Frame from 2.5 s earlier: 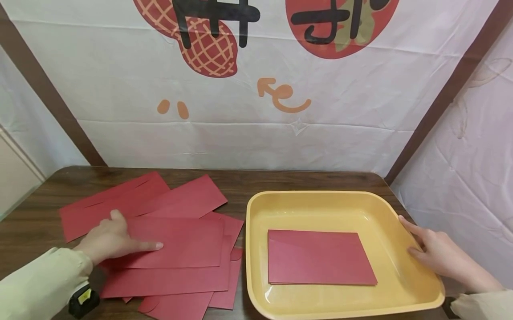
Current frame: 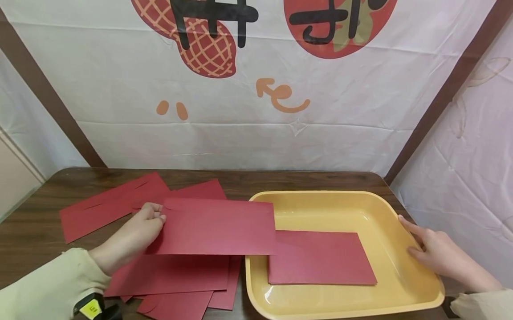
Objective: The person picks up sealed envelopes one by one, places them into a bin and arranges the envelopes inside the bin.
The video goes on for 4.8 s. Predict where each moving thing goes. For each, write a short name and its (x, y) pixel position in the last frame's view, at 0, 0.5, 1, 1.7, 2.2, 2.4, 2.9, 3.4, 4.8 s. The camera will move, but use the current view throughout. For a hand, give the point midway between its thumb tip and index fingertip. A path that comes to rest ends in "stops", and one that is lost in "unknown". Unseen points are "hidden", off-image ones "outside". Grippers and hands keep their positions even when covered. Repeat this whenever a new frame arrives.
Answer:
red envelope: (215, 227) (248, 227) (279, 233) (313, 240) (318, 249) (319, 252) (319, 257) stops
left hand: (154, 210) (189, 213) (226, 213) (264, 218) (269, 229) (267, 232) (266, 239) (266, 238) (195, 240)

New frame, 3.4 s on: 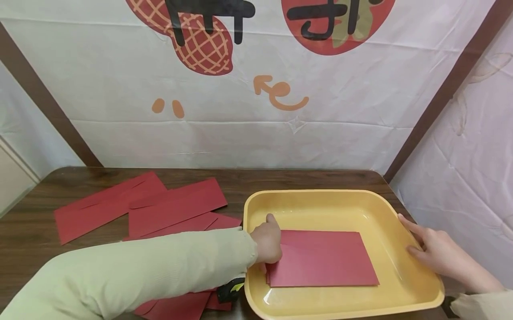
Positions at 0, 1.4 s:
left hand: (265, 239) (193, 241)

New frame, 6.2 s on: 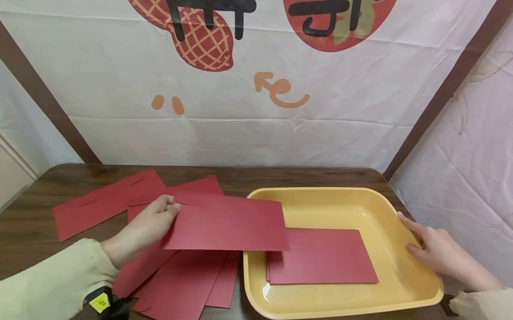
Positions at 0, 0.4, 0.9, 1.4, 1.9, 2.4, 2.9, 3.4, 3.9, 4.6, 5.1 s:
red envelope: (227, 223) (261, 231) (297, 240) (317, 245) (321, 249) (320, 254) stops
red envelope: (188, 273) (188, 273) (188, 273) (188, 273) (188, 273) (188, 273) (188, 273) (188, 273) (188, 273) (188, 273) (196, 264)
red envelope: (143, 269) (143, 269) (143, 269) (143, 269) (143, 269) (143, 269) (143, 269) (143, 269) (143, 269) (143, 269) (151, 249)
left hand: (168, 202) (204, 212) (244, 219) (266, 221) (271, 225) (265, 227) (264, 233) (259, 227) (258, 219) (201, 236) (194, 259)

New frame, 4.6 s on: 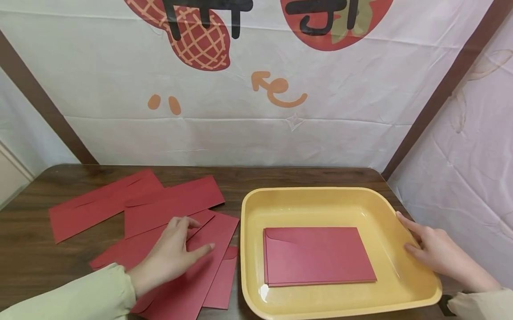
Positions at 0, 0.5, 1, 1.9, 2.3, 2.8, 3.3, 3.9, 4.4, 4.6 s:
red envelope: (192, 265) (191, 265) (191, 262) (183, 244) (182, 242) (181, 241) (181, 237) (182, 237) (183, 235) (181, 232)
red envelope: (173, 204) (173, 204) (173, 204) (181, 193) (182, 192) (186, 191) (190, 193) (191, 192) (198, 186) (201, 183)
red envelope: (144, 248) (147, 249) (146, 247) (150, 228) (150, 226) (147, 212) (144, 200) (145, 195) (151, 191) (152, 192)
left hand: (198, 237) (190, 260) (186, 267) (162, 252) (158, 251) (152, 248) (149, 238) (147, 221) (134, 218) (126, 212)

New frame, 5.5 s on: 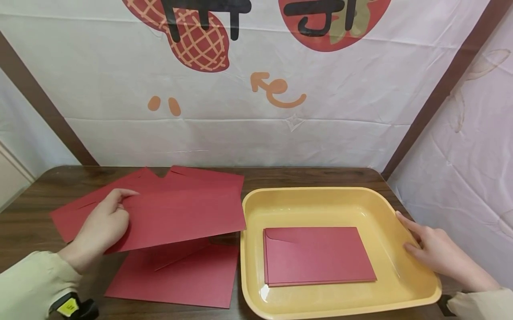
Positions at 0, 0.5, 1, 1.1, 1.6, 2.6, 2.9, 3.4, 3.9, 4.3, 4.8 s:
red envelope: (181, 217) (212, 227) (256, 226) (267, 229) (298, 235) (313, 246) (312, 247) (316, 249) stops
left hand: (121, 200) (156, 202) (200, 205) (210, 206) (246, 210) (258, 230) (260, 236) (263, 234) (263, 222) (242, 202) (182, 214)

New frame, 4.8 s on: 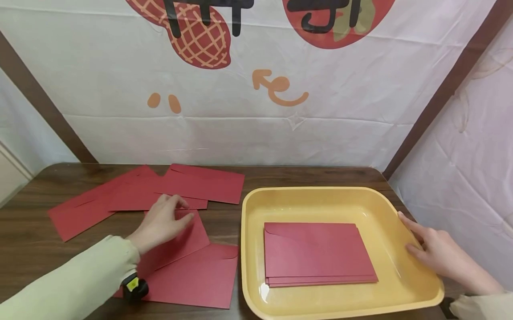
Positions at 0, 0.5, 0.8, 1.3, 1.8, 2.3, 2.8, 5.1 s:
red envelope: (200, 183) (200, 183) (200, 183) (197, 195) (191, 211) (190, 213) (190, 213) (199, 211)
left hand: (182, 213) (173, 202) (175, 200) (171, 216) (166, 238) (154, 211) (151, 210) (133, 206)

